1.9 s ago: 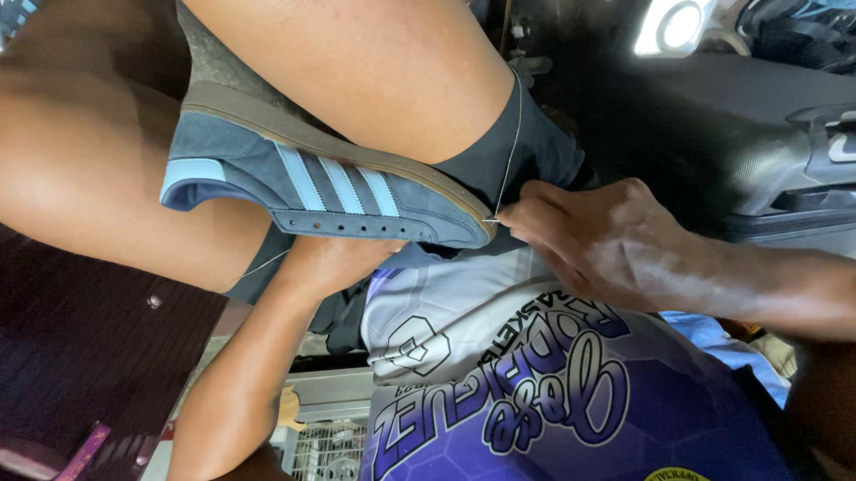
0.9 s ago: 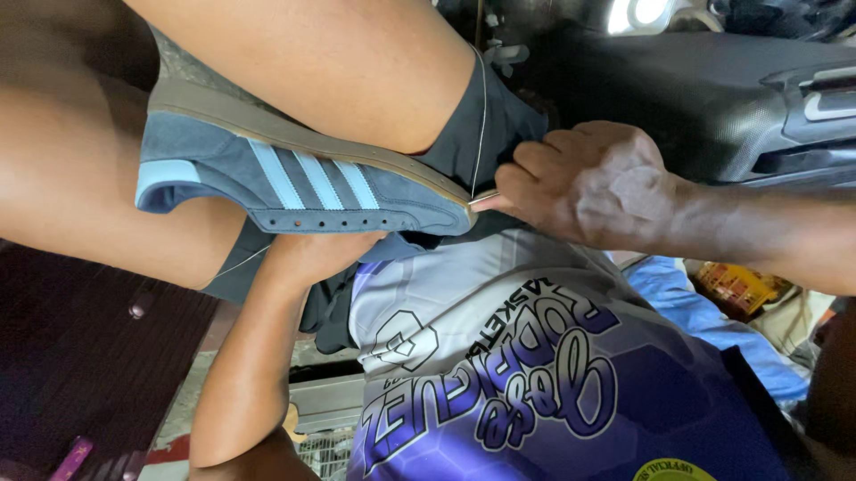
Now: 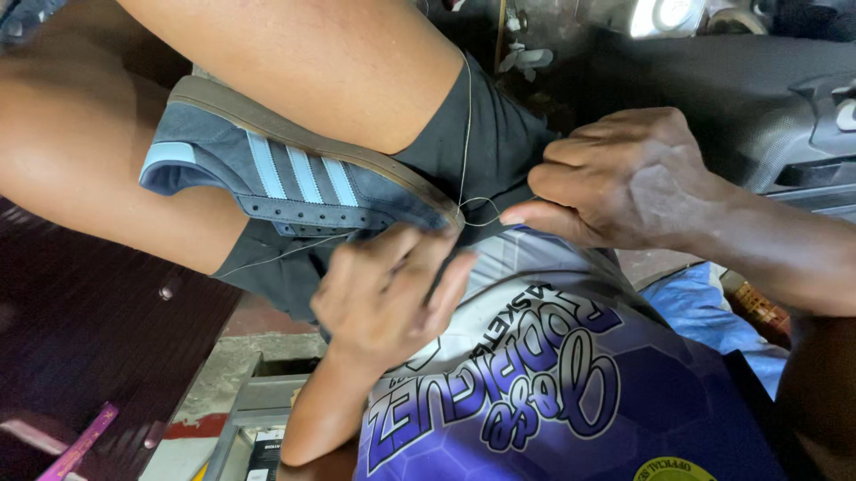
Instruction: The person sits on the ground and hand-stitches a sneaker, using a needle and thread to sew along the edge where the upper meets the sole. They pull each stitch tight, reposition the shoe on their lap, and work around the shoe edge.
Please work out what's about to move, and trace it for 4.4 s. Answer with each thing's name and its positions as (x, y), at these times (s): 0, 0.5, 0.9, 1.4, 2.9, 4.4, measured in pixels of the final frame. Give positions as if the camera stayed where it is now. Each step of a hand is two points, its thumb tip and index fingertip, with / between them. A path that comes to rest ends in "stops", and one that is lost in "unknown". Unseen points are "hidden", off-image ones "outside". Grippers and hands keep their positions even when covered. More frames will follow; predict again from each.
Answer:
stitching awl: (527, 199) (515, 209) (537, 218) hidden (487, 217) (474, 220)
thin white thread: (464, 167) (477, 117) (477, 146) hidden (221, 259) (402, 231)
left hand: (453, 252)/(429, 242) (435, 231)/(432, 210) (479, 264)/(459, 170) (489, 261)/(428, 151) (209, 265)/(204, 268) (341, 235)/(347, 223)
right hand: (507, 222)/(574, 193) (478, 258)/(475, 194) (499, 258)/(503, 241) unknown

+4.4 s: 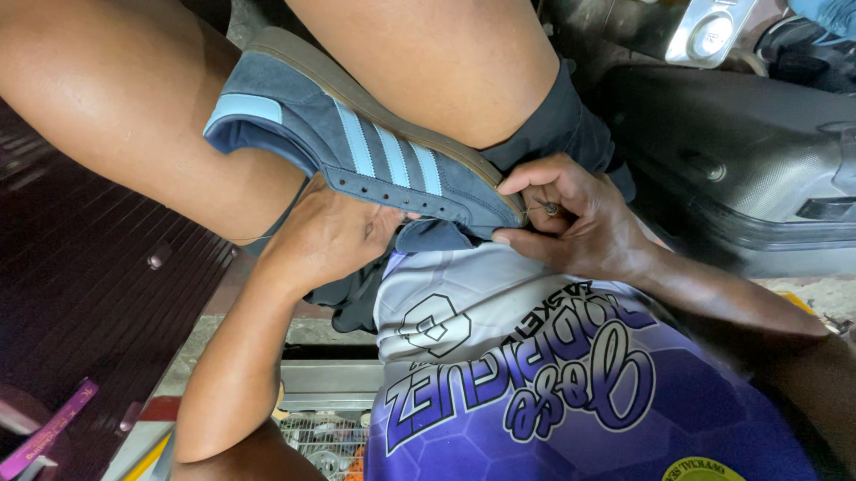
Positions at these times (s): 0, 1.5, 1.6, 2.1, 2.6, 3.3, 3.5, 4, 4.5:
blue striped sneaker: (364, 147) (353, 158) (351, 160) (367, 160) (373, 160) (363, 156) stops
stitching awl: (550, 208) (549, 234) (551, 227) (553, 223) (545, 226) (534, 230) (532, 231) (535, 213) (521, 199)
thin white thread: (532, 207) (568, 143) stops
left hand: (409, 208)/(411, 198) (407, 207)/(404, 202) (405, 221)/(404, 207) (436, 234)/(421, 231) (429, 240)/(420, 225) (483, 239)/(478, 221) (487, 243)/(481, 220) (502, 230)/(478, 209) (503, 218)/(473, 185)
right hand: (501, 240)/(506, 185) (527, 250)/(541, 224) (542, 240)/(558, 232) (519, 234)/(539, 247) (517, 192)/(537, 208) (576, 238)/(540, 216) (573, 238)/(535, 216) (575, 232)/(541, 204) (560, 209)/(534, 195)

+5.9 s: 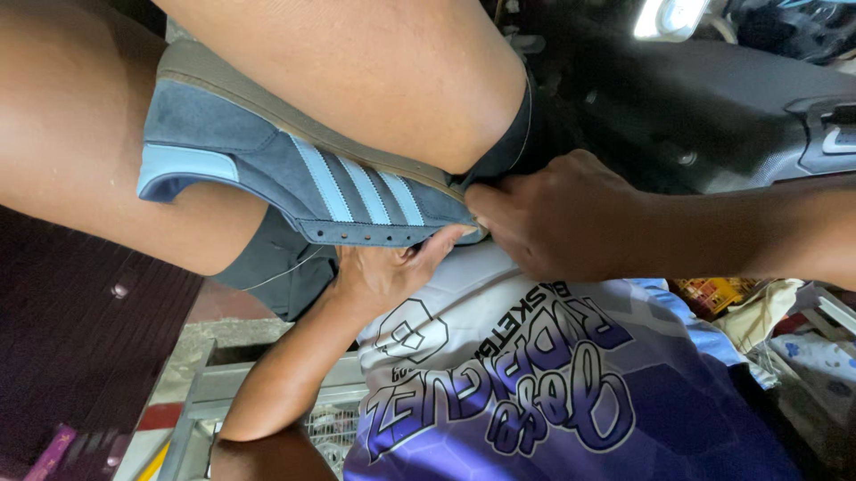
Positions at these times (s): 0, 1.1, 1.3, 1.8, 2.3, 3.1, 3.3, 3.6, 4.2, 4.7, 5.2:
blue striped sneaker: (318, 176) (328, 188) (328, 188) (332, 181) (327, 185) (327, 191) (331, 191) (347, 196) (353, 201) (352, 212) (340, 213)
stitching awl: hidden (512, 245) (520, 238) (519, 232) (517, 235) (530, 219) (548, 208) (584, 211) (568, 236) hidden hidden
thin white thread: (527, 134) (337, 314) (362, 295) (531, 166) (522, 165) (521, 174) (515, 175) (512, 183) (556, 159) (535, 130) (523, 179)
left hand: (468, 233)/(439, 203) (276, 319)/(284, 322) (274, 287)/(300, 306) (413, 248)/(410, 227) (410, 242)/(406, 224) (412, 251)/(408, 227) (408, 251)/(403, 231) (398, 292)/(378, 289) (493, 282)/(516, 228) (544, 301)/(522, 195) (540, 298)/(509, 192)
right hand: (503, 230)/(501, 217) (521, 248)/(516, 244) (541, 247)/(530, 241) (561, 242)/(546, 236) (555, 251)/(546, 237) (533, 252)/(591, 207) (563, 223)/(629, 184) (585, 231)/(644, 202) (546, 287)/(528, 225) (524, 222)/(533, 216) (562, 244)/(538, 203)

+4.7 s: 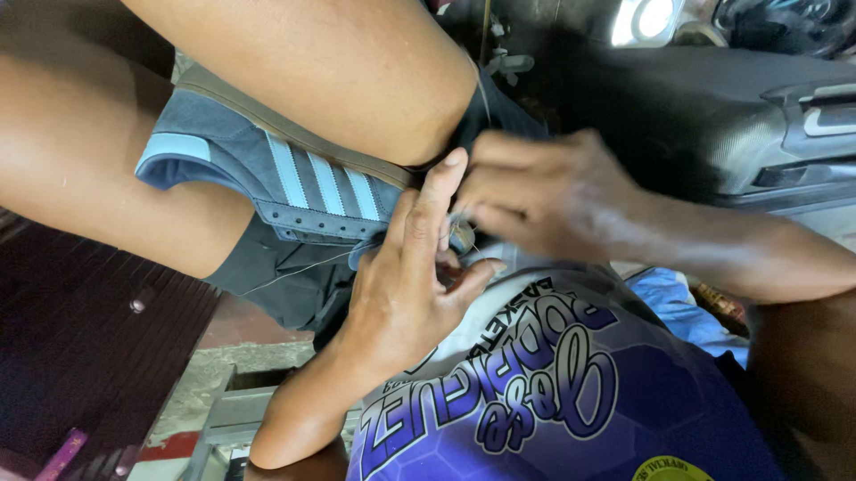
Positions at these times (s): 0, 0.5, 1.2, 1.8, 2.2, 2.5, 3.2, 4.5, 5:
blue striped sneaker: (302, 176) (291, 176) (299, 178) (301, 175) (291, 187) (289, 191) (289, 193) (294, 181) (295, 176)
stitching awl: hidden hidden (490, 220) (489, 218) (471, 223) (475, 221) (516, 157) (462, 215) (460, 209)
thin white thread: (481, 104) (467, 148) (305, 265) (495, 120) stops
left hand: (498, 267)/(451, 149) (491, 262)/(439, 146) (289, 266)/(260, 323) (343, 243)/(329, 238) (373, 236)/(362, 214) (356, 223)/(350, 213) (372, 242)/(368, 233) (419, 238)/(411, 215) (433, 231)/(416, 210)
right hand: (481, 195)/(491, 191) (531, 223)/(501, 182) (446, 261)/(440, 202) (460, 264)/(441, 178) (484, 281)/(454, 182) (467, 260)/(473, 215) (510, 177)/(517, 202) (509, 221)/(470, 208) (521, 236)/(468, 196)

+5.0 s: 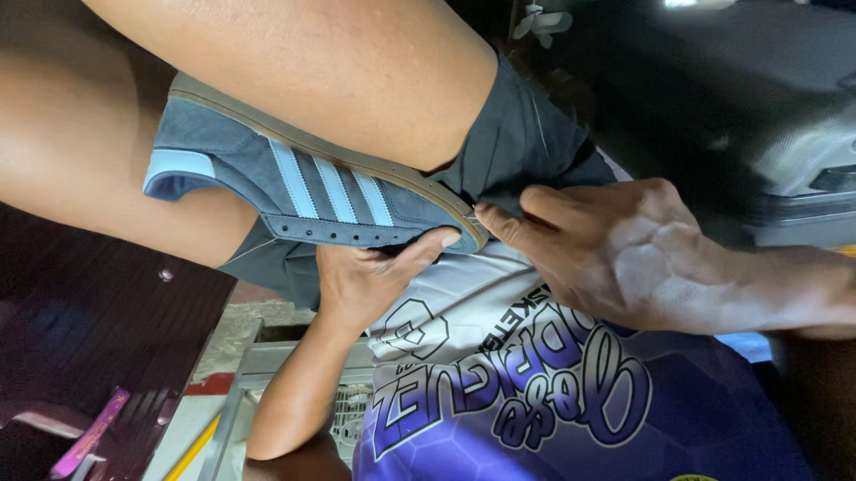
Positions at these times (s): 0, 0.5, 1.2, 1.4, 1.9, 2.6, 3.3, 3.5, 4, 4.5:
stitching awl: (479, 219) (466, 204) (466, 212) (466, 214) (504, 202) (476, 215) (473, 212) (495, 196) (551, 156) hidden
thin white thread: (257, 249) (257, 249) (257, 249) (257, 249) (336, 237) (256, 259) (257, 257) (254, 259) (513, 192) (298, 271)
left hand: (451, 240)/(433, 218) (451, 227)/(424, 204) (456, 230)/(421, 189) (404, 240)/(368, 215) (326, 253)/(286, 238) (360, 228)/(357, 223) (403, 230)/(396, 209) (401, 230)/(398, 209) (377, 236)/(365, 225) (510, 229)/(498, 214)
right hand: (542, 250)/(488, 208) (520, 209)/(477, 190) (498, 221)/(476, 202) (494, 221)/(493, 209) (502, 218)/(493, 206) (490, 222)/(484, 209) (501, 235)/(499, 215) (506, 235)/(506, 214) (557, 171)/(633, 155) (532, 226)/(604, 199)

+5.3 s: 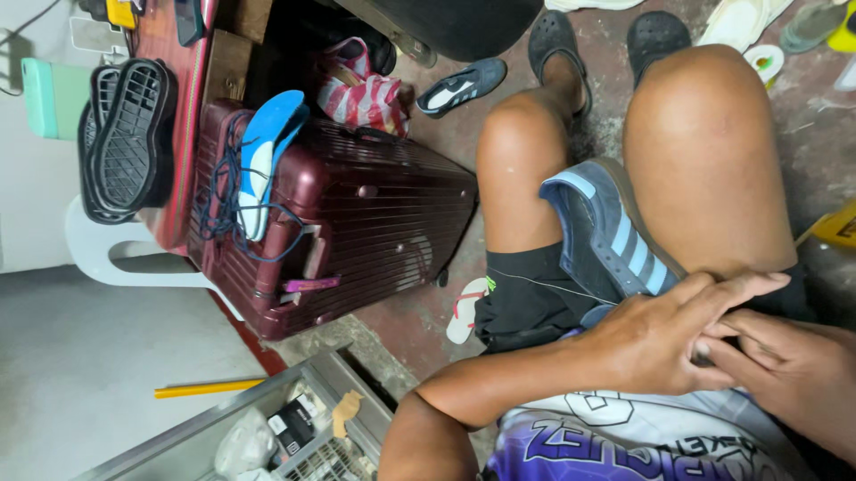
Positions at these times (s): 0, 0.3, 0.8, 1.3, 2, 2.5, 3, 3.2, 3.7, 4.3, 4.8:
blue striped sneaker: (618, 243) (635, 241) (666, 249) (670, 253) (659, 253) (631, 260) (634, 266) (659, 249) (663, 249) (657, 261) (672, 255)
stitching awl: hidden hidden hidden (788, 374) (787, 380) (752, 380) (826, 345) (810, 350) (774, 362) (740, 373) (752, 366)
thin white thread: (555, 287) (557, 293) (780, 313) (594, 299) (799, 330) (799, 330) (799, 330) (799, 330) (787, 358) (796, 320) (796, 320)
left hand: (738, 388)/(781, 273) (756, 394)/(778, 270) (697, 348)/(725, 305) (543, 278)/(505, 303) (658, 331)/(646, 320) (637, 324)/(619, 318) (643, 354)/(642, 345) (655, 353)/(651, 343) (687, 356)/(679, 338) (690, 360)/(688, 345) (721, 369)/(709, 339)
right hand: (720, 342)/(726, 334) outside (791, 376)/(775, 334) (711, 374)/(743, 329) (731, 406)/(761, 321) (722, 406)/(755, 375) (802, 347)/(796, 374) (728, 328)/(752, 357) outside/(854, 335) (791, 409)/(751, 365) (814, 409)/(765, 363)

